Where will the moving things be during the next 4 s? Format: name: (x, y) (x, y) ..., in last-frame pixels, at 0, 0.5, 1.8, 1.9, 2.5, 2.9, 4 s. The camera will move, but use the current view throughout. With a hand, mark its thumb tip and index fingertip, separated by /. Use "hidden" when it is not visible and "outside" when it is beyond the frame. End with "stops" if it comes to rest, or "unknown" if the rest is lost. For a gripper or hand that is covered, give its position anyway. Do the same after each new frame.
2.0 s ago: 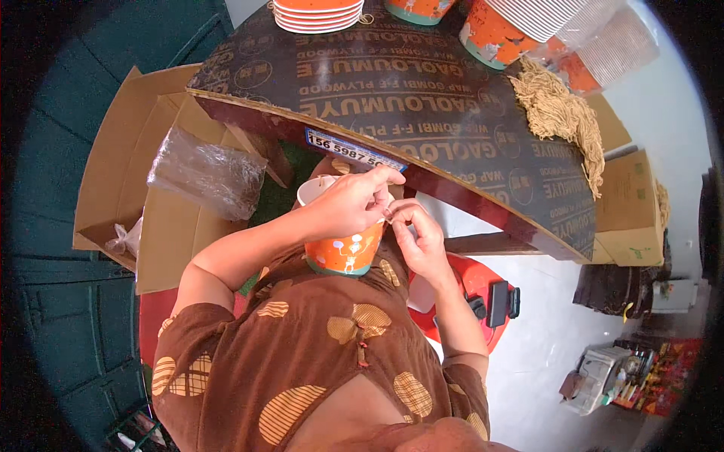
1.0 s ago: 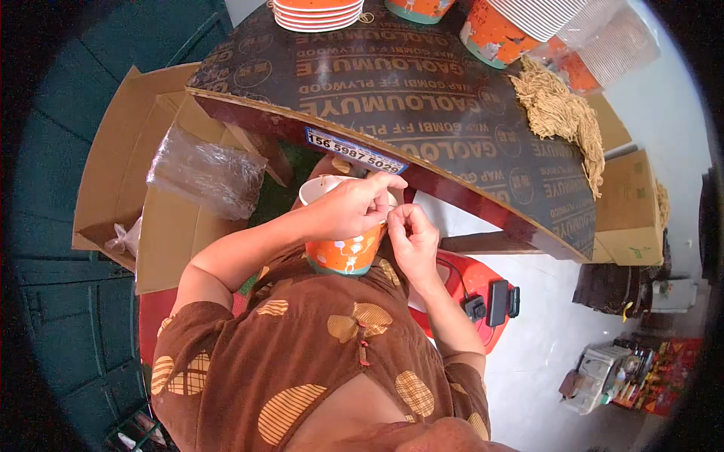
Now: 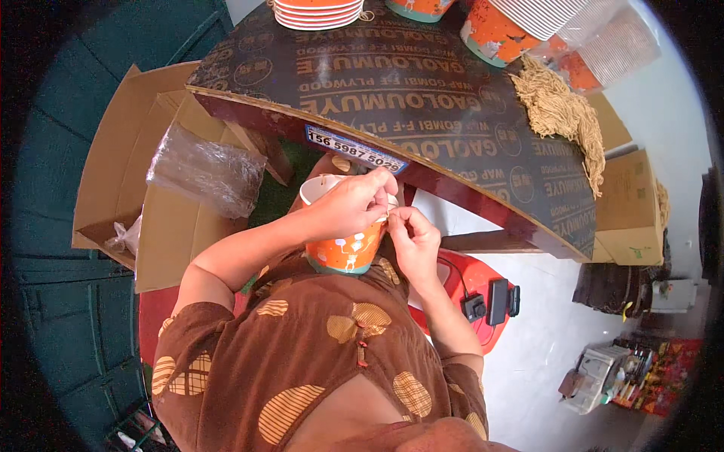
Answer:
orange paper bucket: (343, 240) (342, 243) (343, 242) (343, 242) (342, 241) (349, 229) outside
left hand: (383, 208)/(391, 189) (375, 215)/(376, 210) (378, 207)/(371, 208) (378, 207)/(371, 210) (371, 212)/(366, 211) (339, 223)/(337, 220) outside
right hand: (391, 217)/(389, 216) (392, 214)/(387, 217) (398, 223)/(399, 221) (401, 223)/(401, 223) (400, 236)/(400, 237) (413, 224)/(411, 223) (523, 188)/(522, 180)

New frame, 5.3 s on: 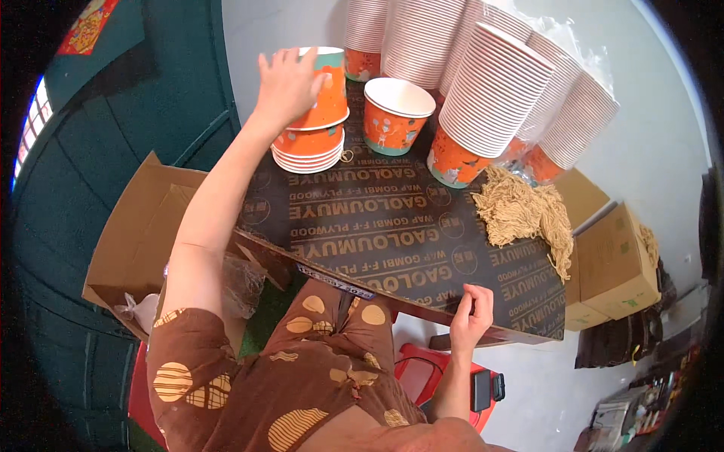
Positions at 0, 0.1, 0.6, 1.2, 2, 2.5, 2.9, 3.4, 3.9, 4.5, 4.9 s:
orange paper bucket: (317, 90) (316, 91) (306, 109) stops
left hand: (318, 75)/(311, 49) (311, 75)/(301, 52) (396, 288)/(427, 288) (428, 432)/(461, 411) (405, 212)/(420, 211) (394, 214)/(406, 216) (393, 212)/(402, 216) stops

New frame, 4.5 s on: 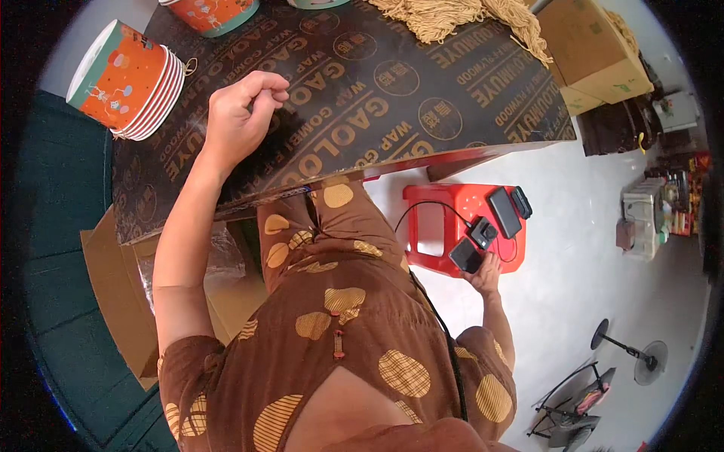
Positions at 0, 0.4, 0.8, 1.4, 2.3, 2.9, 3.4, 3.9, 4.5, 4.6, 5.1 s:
orange paper bucket: (213, 11) (213, 11) (213, 11) (213, 11) (213, 11) (213, 11) (213, 11) (213, 11) (213, 11) outside outside
right hand: (462, 275)/(485, 253) (460, 274)/(485, 254) (460, 273)/(485, 254) (460, 274)/(484, 253) (467, 278)/(489, 253) (469, 278)/(493, 252) (514, 221)/(509, 224) (396, 77)/(391, 65) (370, 47)/(369, 44) (372, 47)/(371, 43) (374, 44)/(378, 44)

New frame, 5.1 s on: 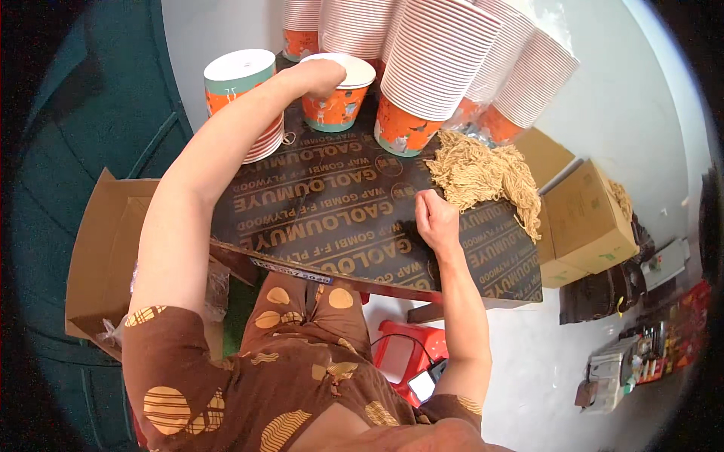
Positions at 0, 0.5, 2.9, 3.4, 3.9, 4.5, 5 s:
orange paper bucket: (338, 89) (336, 89) hidden hidden hidden (360, 166) (360, 167)
right hand: (419, 198)/(421, 199) (418, 198)/(421, 200) (438, 188)/(437, 191) (436, 189)/(436, 191) (453, 182)/(452, 184) (483, 192)/(482, 196) (468, 197)/(467, 195)

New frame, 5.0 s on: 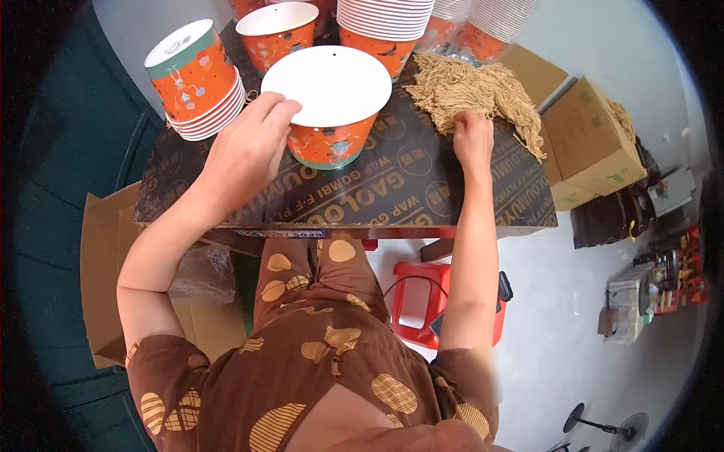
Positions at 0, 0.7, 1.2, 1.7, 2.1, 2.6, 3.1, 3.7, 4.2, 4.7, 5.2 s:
orange paper bucket: (327, 105) (328, 105) (328, 105) (328, 105) (328, 105) (328, 105) (328, 105) (328, 105) (328, 105) (328, 115) (329, 126)
tan string: hidden hidden hidden hidden hidden hidden (437, 117) (401, 139) (405, 180) (427, 158) (427, 162)
left hand: (279, 130)/(293, 107) (238, 180)/(237, 164) (237, 183)/(236, 175) (239, 186)/(238, 180) (240, 185)/(239, 182) (240, 186)/(239, 182) (242, 184)/(240, 183) (242, 183)/(240, 180) (281, 130)/(284, 94) (321, 148)/(316, 143) (333, 170)/(332, 163)
right hand: (460, 119)/(458, 118) (460, 109)/(460, 110) (472, 128)/(474, 127) (459, 111)/(458, 106) (458, 113)/(458, 109) (460, 108)/(461, 108) (446, 114)/(450, 112) (415, 144)/(415, 141) (342, 233)/(345, 231) (388, 181)/(388, 182) (384, 185)/(385, 188)

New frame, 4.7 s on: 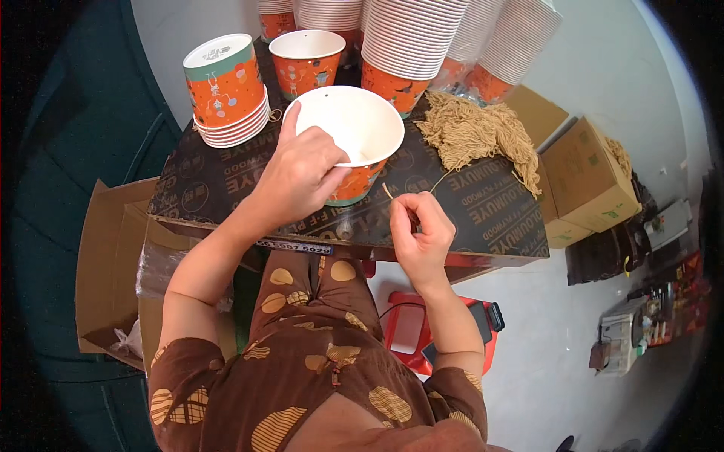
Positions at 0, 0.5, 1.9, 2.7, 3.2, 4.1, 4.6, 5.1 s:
orange paper bucket: (350, 141) (350, 151) (345, 155) (343, 156) (335, 171) (289, 310) (297, 307) (303, 306)
tan string: (433, 186) (433, 190) (434, 190) (438, 180) (431, 185) (363, 274) (335, 290) (339, 300)
left hand: (342, 169)/(339, 164) (351, 190)/(351, 183) (366, 178)/(362, 177) (370, 173)/(362, 178) (366, 194)/(358, 199) (304, 312)/(299, 312) (323, 290)/(319, 294) (331, 289)/(331, 294)
right hand: (397, 205)/(398, 205) (393, 208)/(395, 211) (382, 195)/(387, 196) (389, 187)/(393, 181) (378, 202)/(382, 199) (317, 305)/(318, 306) (336, 292)/(339, 292) (346, 297)/(352, 300)

